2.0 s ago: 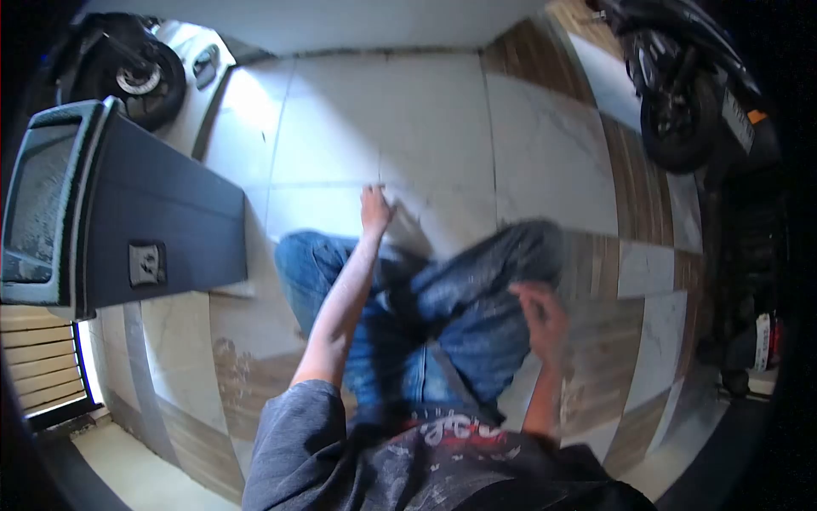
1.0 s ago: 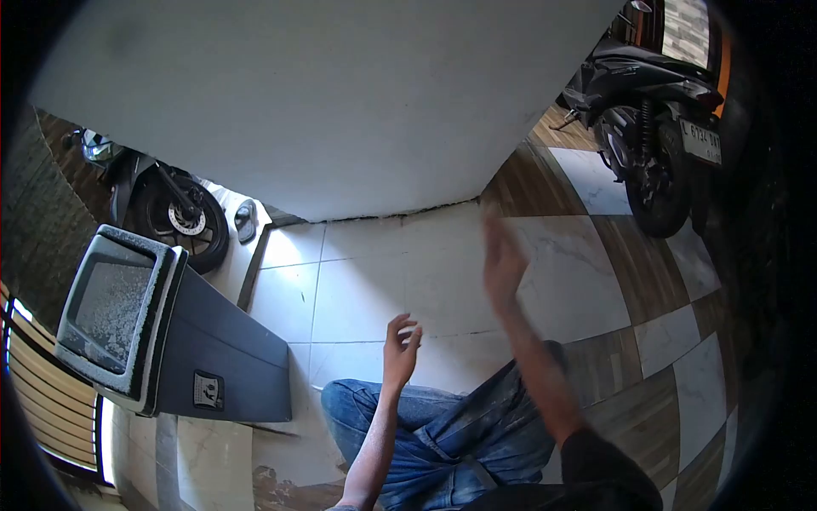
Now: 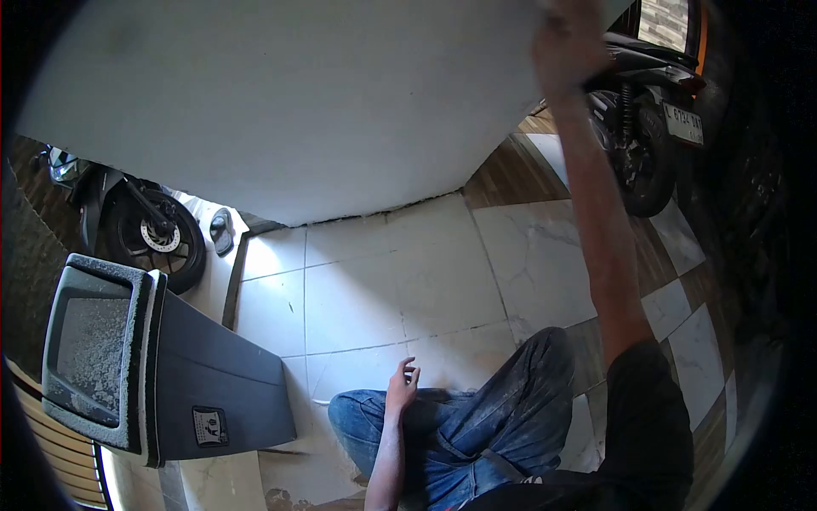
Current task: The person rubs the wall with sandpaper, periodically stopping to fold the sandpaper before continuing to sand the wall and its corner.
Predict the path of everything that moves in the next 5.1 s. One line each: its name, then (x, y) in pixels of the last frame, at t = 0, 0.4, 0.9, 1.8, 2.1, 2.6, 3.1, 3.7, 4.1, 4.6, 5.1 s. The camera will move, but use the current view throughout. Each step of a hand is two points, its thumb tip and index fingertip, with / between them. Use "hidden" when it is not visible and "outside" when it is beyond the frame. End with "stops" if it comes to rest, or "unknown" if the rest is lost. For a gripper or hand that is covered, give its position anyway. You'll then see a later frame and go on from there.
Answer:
piece of reddish-brown sandpaper with pale backing: (551, 10) (436, 52) (480, 48) (513, 29) (525, 30) (492, 41) (467, 85) (414, 261) (453, 313) (484, 314) (513, 54)
left hand: (419, 369)/(412, 358) (421, 370)/(416, 359) (423, 372)/(417, 361) (420, 373)/(414, 364) (422, 373)/(417, 364) (423, 373)/(418, 364) (423, 374)/(419, 365) (432, 346)/(408, 312) (444, 327)/(445, 297) (479, 349)/(503, 313) (504, 48)/(538, 26)
right hand: outside (477, 49)/(462, 35) (475, 79)/(455, 67) (461, 62)/(436, 49) (493, 43)/(471, 14) (489, 61)/(502, 18) (459, 104)/(484, 72) (415, 250)/(419, 253) (460, 308)/(452, 306) (487, 304)/(477, 297) (503, 285)/(491, 287)

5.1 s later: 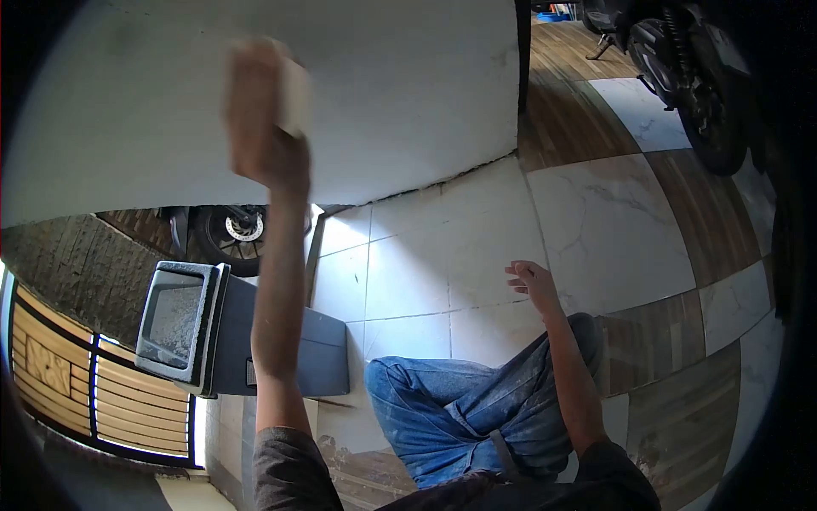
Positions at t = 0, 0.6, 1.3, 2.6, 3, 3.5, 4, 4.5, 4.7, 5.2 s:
piece of reddish-brown sandpaper with pale backing: (283, 92) (342, 96) (321, 113) outside outside outside outside outside outside outside
left hand: (291, 80)/(279, 54) (329, 105)/(359, 83) (307, 118)/(332, 97) unknown
right hand: (518, 262)/(513, 263) (494, 312)/(496, 301) unknown

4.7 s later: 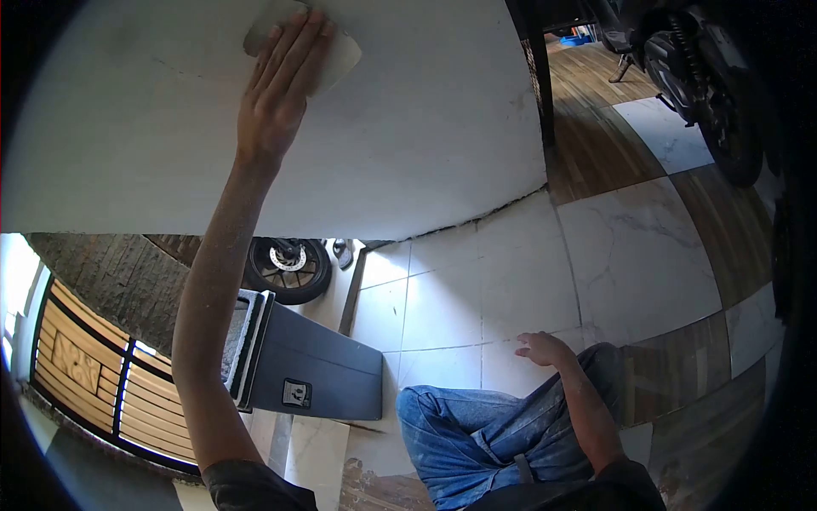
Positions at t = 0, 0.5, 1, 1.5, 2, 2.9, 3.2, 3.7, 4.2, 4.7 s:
piece of reddish-brown sandpaper with pale backing: (306, 49) (217, 26) (197, 40) (210, 8) outside outside outside outside (517, 237) (502, 314)
left hand: (296, 63)/(330, 28) (214, 35)/outside (223, 64)/(225, 7) (222, 30)/outside outside outside outside outside (513, 250)/(535, 230) (498, 307)/(497, 311)
right hand: (515, 353)/(519, 339) (515, 356)/(519, 340) (515, 354)/(520, 339) (513, 354)/(517, 340) (514, 354)/(517, 340) (512, 355)/(515, 339) (515, 354)/(518, 340) (516, 353)/(521, 339) (513, 327)/(519, 297) (520, 320)/(520, 313)

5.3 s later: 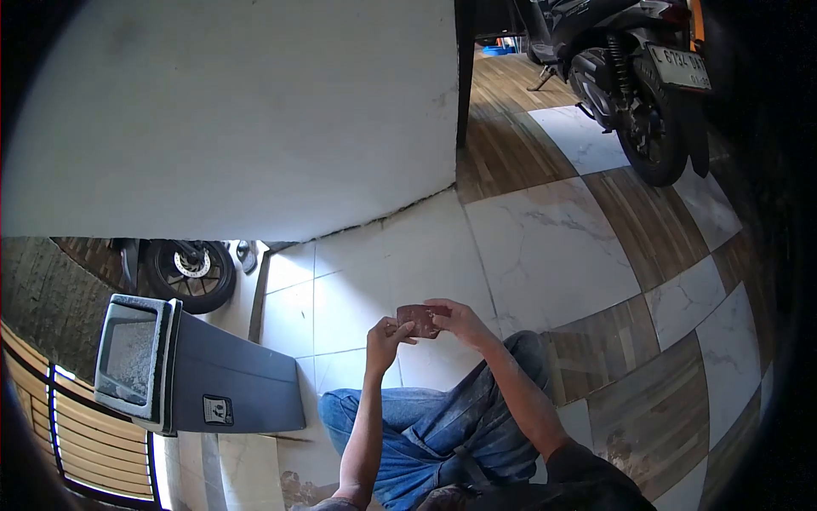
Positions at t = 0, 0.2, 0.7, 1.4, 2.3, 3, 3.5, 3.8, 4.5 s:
piece of reddish-brown sandpaper with pale backing: (421, 321) (426, 318) (449, 297) (382, 324) (389, 315) (401, 191) (404, 186) (389, 200) (405, 188)
left hand: (412, 324)/(407, 324) (411, 346)/(400, 335) outside (378, 316)/(379, 304) (380, 310)/(382, 307) (377, 305)/(380, 300) stops
right hand: (432, 317)/(425, 301) (437, 313)/(435, 298) (455, 293)/(458, 289) (380, 315)/(383, 318) (391, 307)/(397, 311) (389, 192)/(393, 188) (392, 187)/(395, 185) (383, 191)/(386, 189) (393, 180)/(397, 181)

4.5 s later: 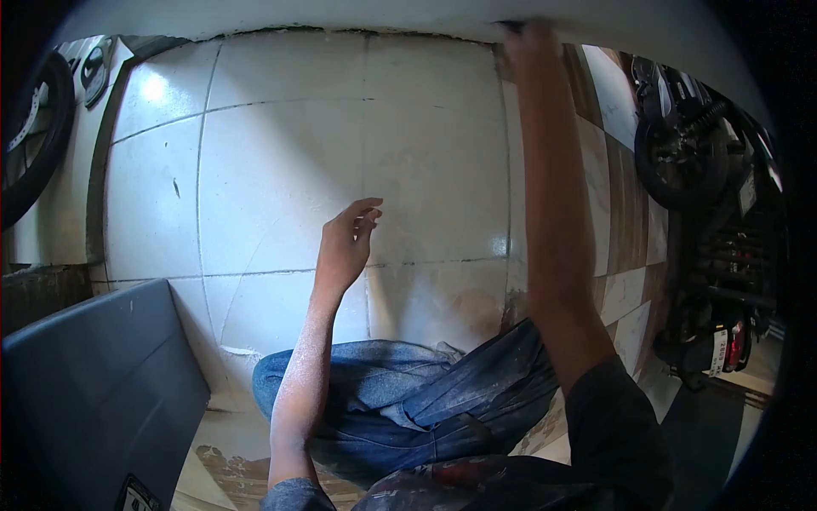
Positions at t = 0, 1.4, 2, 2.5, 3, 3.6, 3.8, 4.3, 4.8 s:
piece of reddish-brown sandpaper with pale backing: (513, 27) (523, 29) (529, 37) (506, 26) (491, 23) (507, 20) (522, 24) (510, 29) (502, 18)
left hand: (371, 213)/(377, 201) (386, 222)/(394, 212) (391, 225)/(399, 212) (387, 227)/(399, 209) (392, 221)/(400, 208) (386, 220)/(394, 205) (386, 216)/(393, 203) (386, 228)/(396, 209) (383, 227)/(397, 207)
right hand: (509, 3)/(498, 5) (525, 31)/(520, 31) (529, 21)/(513, 15) (523, 24)/(507, 23) (517, 33)/(512, 35) (516, 24)/(514, 15) (520, 27)/(528, 17) (496, 27)/(508, 22) (501, 24)/(510, 17)

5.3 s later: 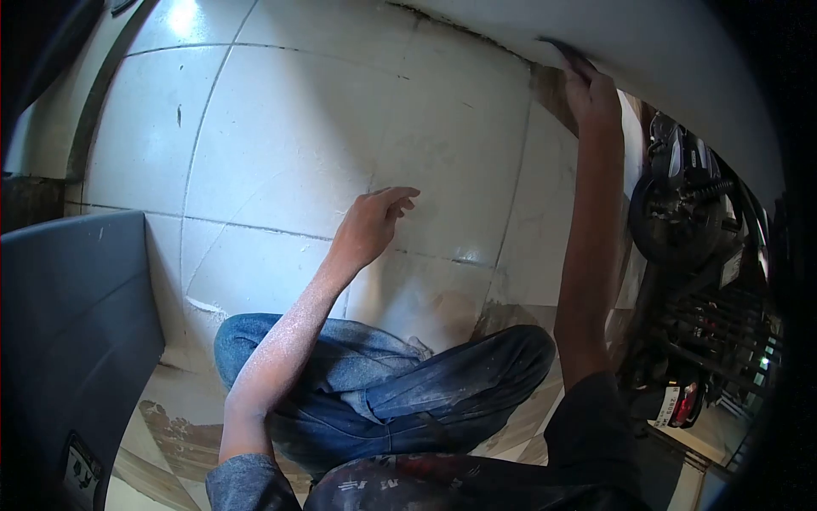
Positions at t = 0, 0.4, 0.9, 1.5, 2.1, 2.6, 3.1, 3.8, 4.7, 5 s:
piece of reddish-brown sandpaper with pale backing: (569, 54) (574, 58) (538, 35) (549, 30) (575, 42) (562, 22) (646, 40) (457, 256) (533, 137) (490, 10)
left hand: (394, 204)/(413, 189) (395, 207)/(414, 192) (393, 207)/(414, 191) (393, 213)/(414, 198) (394, 215)/(416, 200) (393, 212)/(414, 195) (391, 213)/(412, 197) (464, 270)/(471, 231) (555, 149)/(523, 127) (471, 44)/(449, 47)
right hand: (601, 51)/(590, 40) (563, 56)/(572, 53) (543, 41)/(552, 36) (553, 40)/(559, 43) (601, 59)/(596, 47) (561, 57)/(542, 29) (612, 64)/(615, 35) (471, 268)/(460, 257) (566, 218)/(556, 198) (549, 226)/(539, 209)

